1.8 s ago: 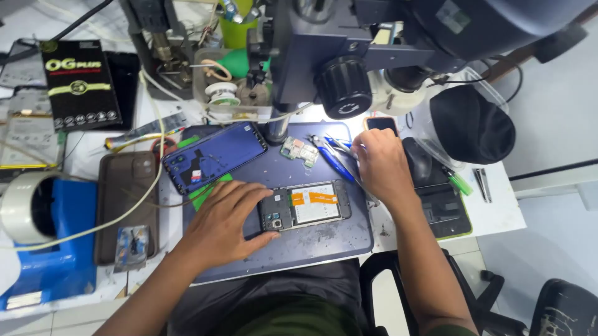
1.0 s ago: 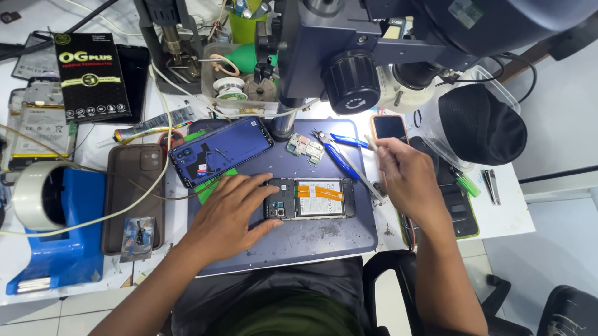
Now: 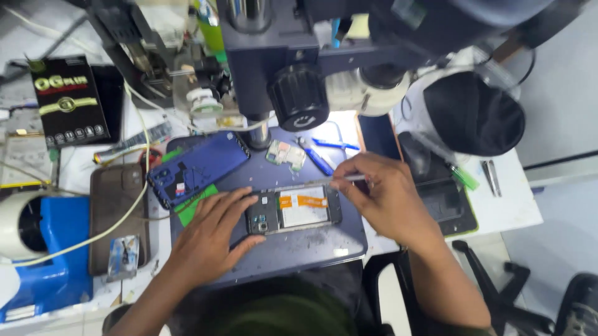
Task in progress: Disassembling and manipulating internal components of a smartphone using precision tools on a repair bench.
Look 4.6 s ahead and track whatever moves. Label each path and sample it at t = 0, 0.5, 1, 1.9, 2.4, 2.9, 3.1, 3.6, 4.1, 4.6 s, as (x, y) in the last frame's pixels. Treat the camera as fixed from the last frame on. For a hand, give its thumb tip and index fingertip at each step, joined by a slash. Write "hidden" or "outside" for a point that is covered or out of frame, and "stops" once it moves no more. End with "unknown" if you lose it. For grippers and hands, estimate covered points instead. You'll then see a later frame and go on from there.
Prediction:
opened smartphone with orange flex cables: (293, 208) (288, 213) (264, 212) (262, 212) (264, 215) (289, 210) (289, 210) (284, 211) (250, 227) (259, 236)
thin metal pry tool: (333, 180) (307, 219) hidden hidden hidden (346, 162) (338, 154) (337, 161) stops
black plastic motherboard cover: (263, 213) (261, 218) (253, 208) hidden hidden (256, 214) (256, 214) (257, 214) (250, 192) (260, 204)
left hand: (262, 239)/(255, 199) (260, 240)/(262, 213) (256, 237)/(258, 218) (258, 237)/(253, 202) (258, 237)/(252, 213) (216, 174)/(214, 173) (243, 200)/(234, 177) (262, 237)/(257, 193) (246, 213)/(252, 198) (260, 225)/(264, 213)
right hand: (333, 180)/(336, 181) (307, 227)/(307, 227) (262, 218)/(260, 220) (270, 226)/(235, 217) (267, 222)/(254, 222) (333, 165)/(327, 158) (342, 160)/(340, 154) (297, 236)/(295, 186) (259, 252)/(265, 225) (266, 221)/(277, 188)

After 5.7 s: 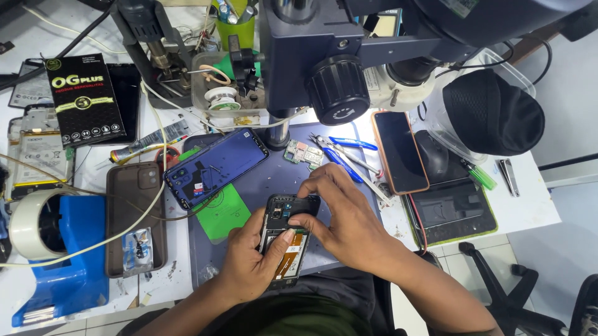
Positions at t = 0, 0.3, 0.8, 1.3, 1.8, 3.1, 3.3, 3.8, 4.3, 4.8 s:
left hand: (289, 233)/(290, 217) (292, 232)/(292, 223) (296, 228)/(297, 216) (299, 226)/(295, 222) (299, 226)/(296, 222) (298, 229)/(296, 225) (297, 230)/(298, 220) (297, 229)/(297, 222) (295, 226)/(292, 219) (287, 217)/(287, 205)
right hand: (292, 219)/(302, 196) (293, 215)/(306, 200) (297, 213)/(312, 201) (300, 213)/(315, 199) (303, 214)/(319, 202) (333, 185)/(312, 201) (326, 184)/(311, 200) (314, 210)/(311, 200) (296, 243)/(311, 196) (294, 224)/(311, 214)

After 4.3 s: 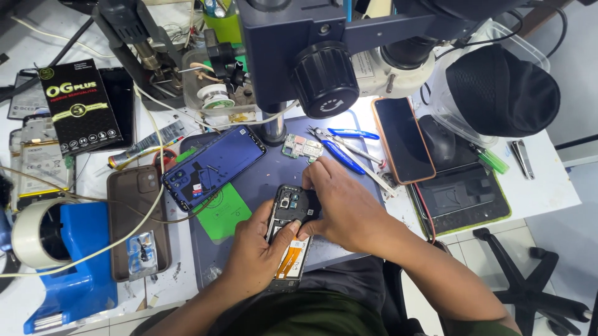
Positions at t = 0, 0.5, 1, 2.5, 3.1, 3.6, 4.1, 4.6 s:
opened smartphone with orange flex cables: (292, 237) (286, 231) (284, 228) (284, 228) (285, 228) (283, 235) stops
black plastic motherboard cover: (298, 203) (298, 212) (323, 150) (316, 144) stops
phone motherboard with metal shields: hidden (283, 192) (282, 191) (280, 192) (280, 193) (283, 199) (289, 202) (291, 202)
left hand: (295, 223)/(292, 216) (287, 214)/(286, 201) (289, 218)/(285, 197) (289, 222)/(284, 197) (289, 224)/(284, 197) (291, 226)/(287, 201) (294, 229)/(290, 206) (293, 228)/(291, 203)
right hand: (297, 240)/(310, 192) (294, 221)/(310, 210) (319, 165)/(335, 126) (297, 221)/(308, 210) (299, 222)/(298, 227) (299, 193)/(297, 187) (306, 193)/(307, 197) (306, 189)/(309, 197)

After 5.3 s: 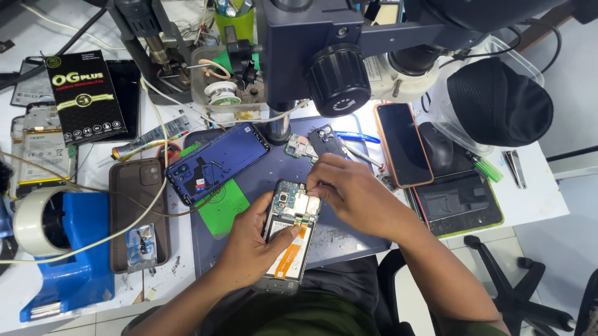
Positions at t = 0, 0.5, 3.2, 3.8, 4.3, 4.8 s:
opened smartphone with orange flex cables: (290, 236) (282, 224) (287, 200) (258, 229) (252, 225) (251, 221)
phone motherboard with metal shields: (296, 201) (275, 188) (282, 196) (251, 194) (245, 210) (249, 215)
left hand: (299, 227)/(299, 198) (286, 218)/(271, 188) (282, 232)/(273, 183) (255, 210)/(246, 199) (254, 225)/(242, 221) (257, 228)/(235, 212)
right hand: (311, 188)/(314, 193) (304, 210)/(305, 201) (276, 199)/(272, 184) (281, 214)/(286, 207) (273, 215)/(281, 216) (279, 208)/(284, 216)

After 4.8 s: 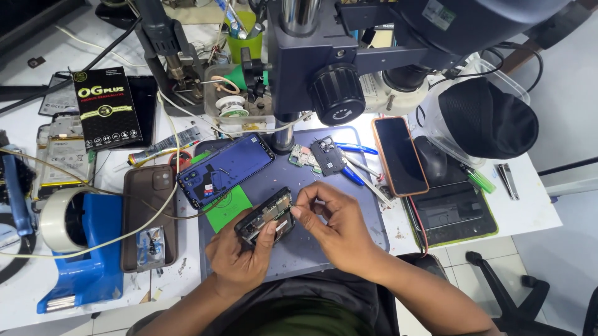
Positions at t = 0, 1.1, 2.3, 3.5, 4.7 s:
opened smartphone with orange flex cables: (266, 219) (262, 217) (283, 231) stops
phone motherboard with metal shields: (264, 214) (260, 210) (286, 199) (291, 202) (291, 212)
left hand: (272, 226)/(251, 211) (268, 224)/(242, 208) (293, 223)/(274, 187) (295, 225)/(280, 187) (291, 220)/(272, 183)
right hand: (294, 206)/(299, 215) (290, 218)/(297, 226) (300, 194)/(298, 191) (308, 196)/(308, 195) (311, 217)/(302, 208)

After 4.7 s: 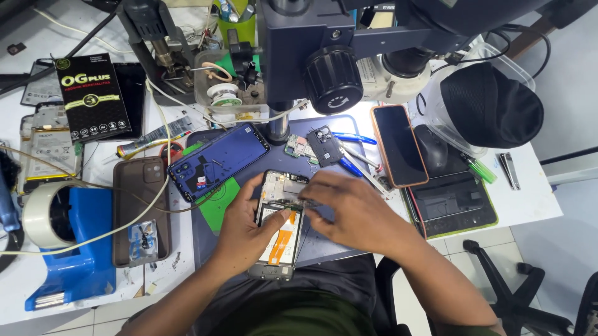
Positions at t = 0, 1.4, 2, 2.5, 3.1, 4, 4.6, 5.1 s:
opened smartphone with orange flex cables: (279, 226) (259, 194) (243, 189) (268, 211) (253, 200) (279, 223) (290, 214) (287, 214)
phone motherboard with metal shields: (288, 204) (342, 137) stops
metal tweezers: (373, 181) (373, 181) (373, 181) (373, 181) (373, 181) (365, 173) (393, 162) (380, 165)
left hand: (288, 212)/(268, 175) (210, 164)/(266, 155) (199, 161)/(245, 151) (238, 171)/(290, 181) (212, 168)/(265, 167) (293, 227)/(289, 185) (296, 247)/(295, 189) (303, 237)/(293, 193)
right hand: (308, 210)/(298, 200) (313, 181)/(310, 175) (302, 233)/(304, 233) (304, 174)/(304, 172) (301, 169)/(298, 166) (364, 189)/(371, 180) (415, 163)/(413, 164) (385, 158)/(394, 141)

